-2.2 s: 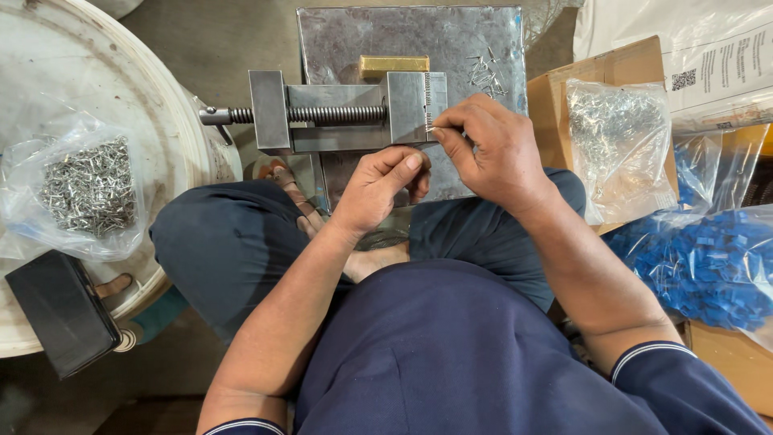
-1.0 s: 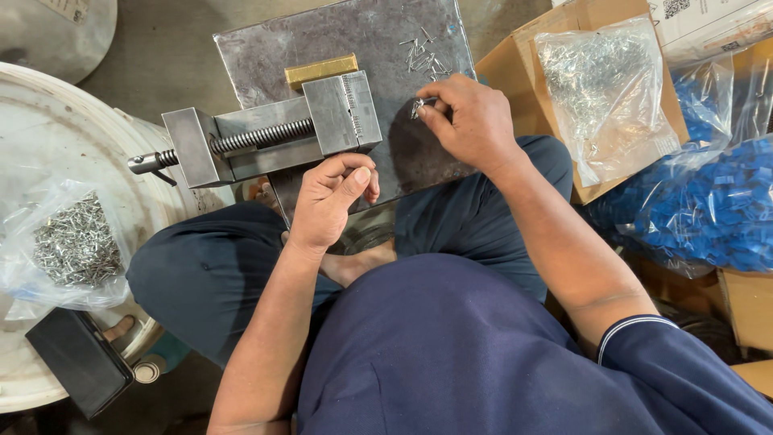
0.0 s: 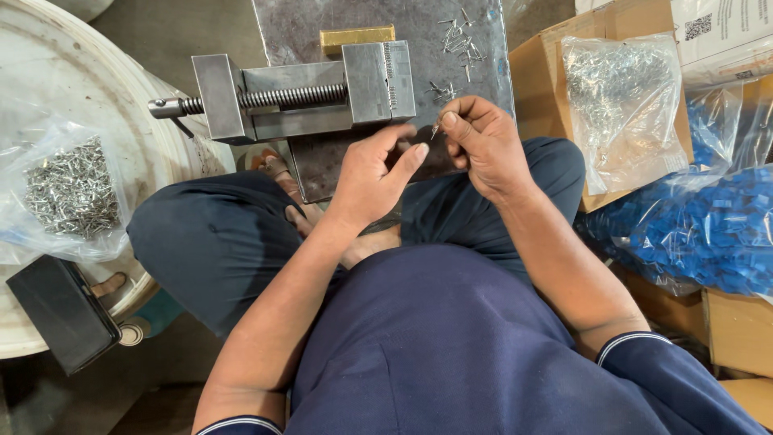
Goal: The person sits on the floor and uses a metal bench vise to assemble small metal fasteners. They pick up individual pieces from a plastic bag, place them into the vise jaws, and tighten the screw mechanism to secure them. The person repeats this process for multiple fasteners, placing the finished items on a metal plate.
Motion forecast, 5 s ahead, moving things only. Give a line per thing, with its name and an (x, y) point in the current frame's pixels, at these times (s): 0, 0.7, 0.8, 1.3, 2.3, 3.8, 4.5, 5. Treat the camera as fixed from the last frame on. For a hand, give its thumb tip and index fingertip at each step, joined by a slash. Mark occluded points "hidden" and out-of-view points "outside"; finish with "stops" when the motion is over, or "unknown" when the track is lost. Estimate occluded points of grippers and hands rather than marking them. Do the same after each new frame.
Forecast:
small silver metal pin: (435, 129) (422, 133) (422, 132) (417, 143) (421, 151) (403, 143) (403, 137) (412, 123)
left hand: (424, 151)/(416, 132) (421, 137)/(416, 124) (422, 137)/(417, 126) (417, 147)/(417, 139) (408, 157)/(417, 155) (389, 138)/(398, 155) (382, 136)/(388, 155) (382, 137)/(387, 152)
right hand: (449, 115)/(446, 118) (434, 131)/(433, 126) (434, 133)/(434, 128) (428, 147)/(429, 133) (415, 166)/(428, 150) (411, 148)/(414, 138) (414, 137)/(417, 131) (429, 119)/(430, 114)

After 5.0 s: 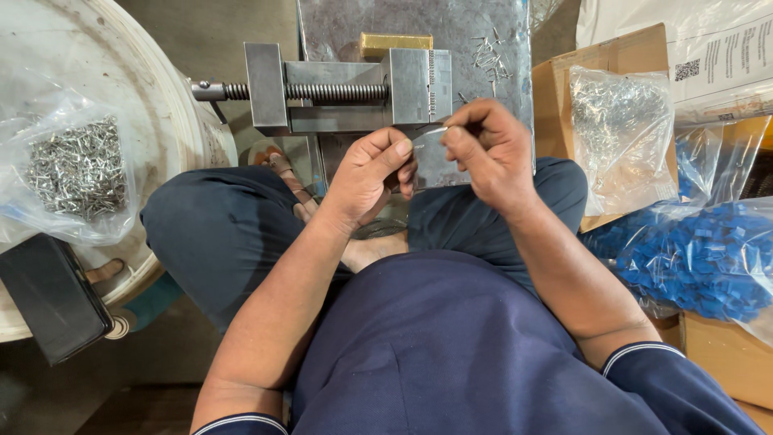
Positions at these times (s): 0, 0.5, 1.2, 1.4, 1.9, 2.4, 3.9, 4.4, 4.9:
small silver metal pin: (434, 132) (437, 110) (432, 111) (432, 111) hidden hidden hidden hidden hidden
small silver metal pin: (417, 146) (403, 142) (402, 141) (405, 142) (423, 158) (422, 154) (438, 107) (435, 108) hidden
left hand: (403, 143)/(406, 157) (388, 137)/(388, 154) (389, 138)/(389, 154) (389, 138)/(390, 154) (410, 155)/(412, 167) (411, 152)/(415, 162) (368, 129)/(400, 145) (371, 131)/(401, 146) (399, 167)/(404, 170)
right hand: (451, 129)/(452, 124) (449, 108)/(456, 103) (441, 111)/(444, 104) (447, 115)/(449, 101) (434, 156)/(429, 159) (432, 159)/(432, 154) (445, 109)/(451, 104) (446, 111)/(445, 100) (490, 131)/(493, 123)

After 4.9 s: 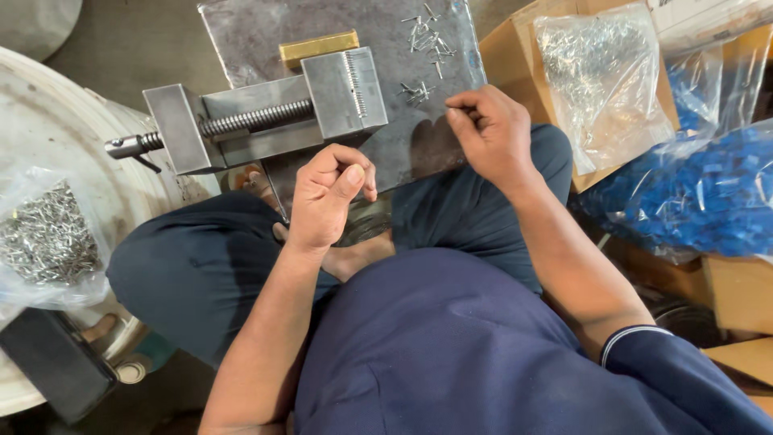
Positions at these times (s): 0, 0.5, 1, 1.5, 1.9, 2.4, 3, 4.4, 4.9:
small silver metal pin: hidden hidden hidden (412, 108) (420, 114) (407, 143) (396, 158) (378, 104) (377, 107)
left hand: (357, 171)/(365, 172) (355, 176)/(359, 175) (364, 174)/(366, 176) (366, 174)/(368, 175) (367, 175)/(368, 175) (391, 165)/(389, 155) (386, 162)/(390, 152) (372, 153)/(378, 169) (373, 154)/(379, 169)
right hand: (452, 110)/(453, 101) (421, 100)/(425, 93) (429, 103)/(432, 88) (421, 111)/(424, 103) (427, 119)/(432, 113) (417, 144)/(426, 119) (407, 160)/(416, 135) (388, 104)/(389, 89) (388, 106)/(387, 90)

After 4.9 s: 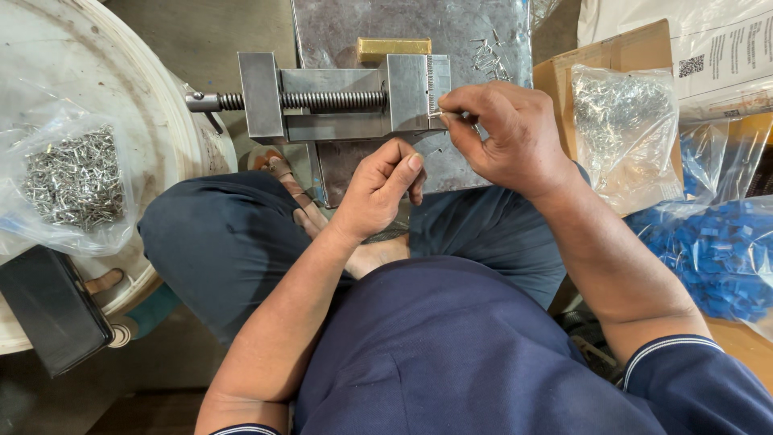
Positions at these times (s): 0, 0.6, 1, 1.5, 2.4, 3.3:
small silver metal pin: hidden hidden (441, 150) hidden hidden (425, 165)
left hand: (415, 158)/(416, 174) (414, 156)/(415, 172) (413, 163)/(412, 174) (413, 170)/(408, 173) (417, 151)/(417, 142) (417, 167)/(420, 173)
right hand: (444, 115)/(451, 99) (439, 115)/(446, 97) (459, 153)/(462, 144) (435, 154)/(436, 146) (432, 145)/(436, 141) (435, 169)/(434, 164)

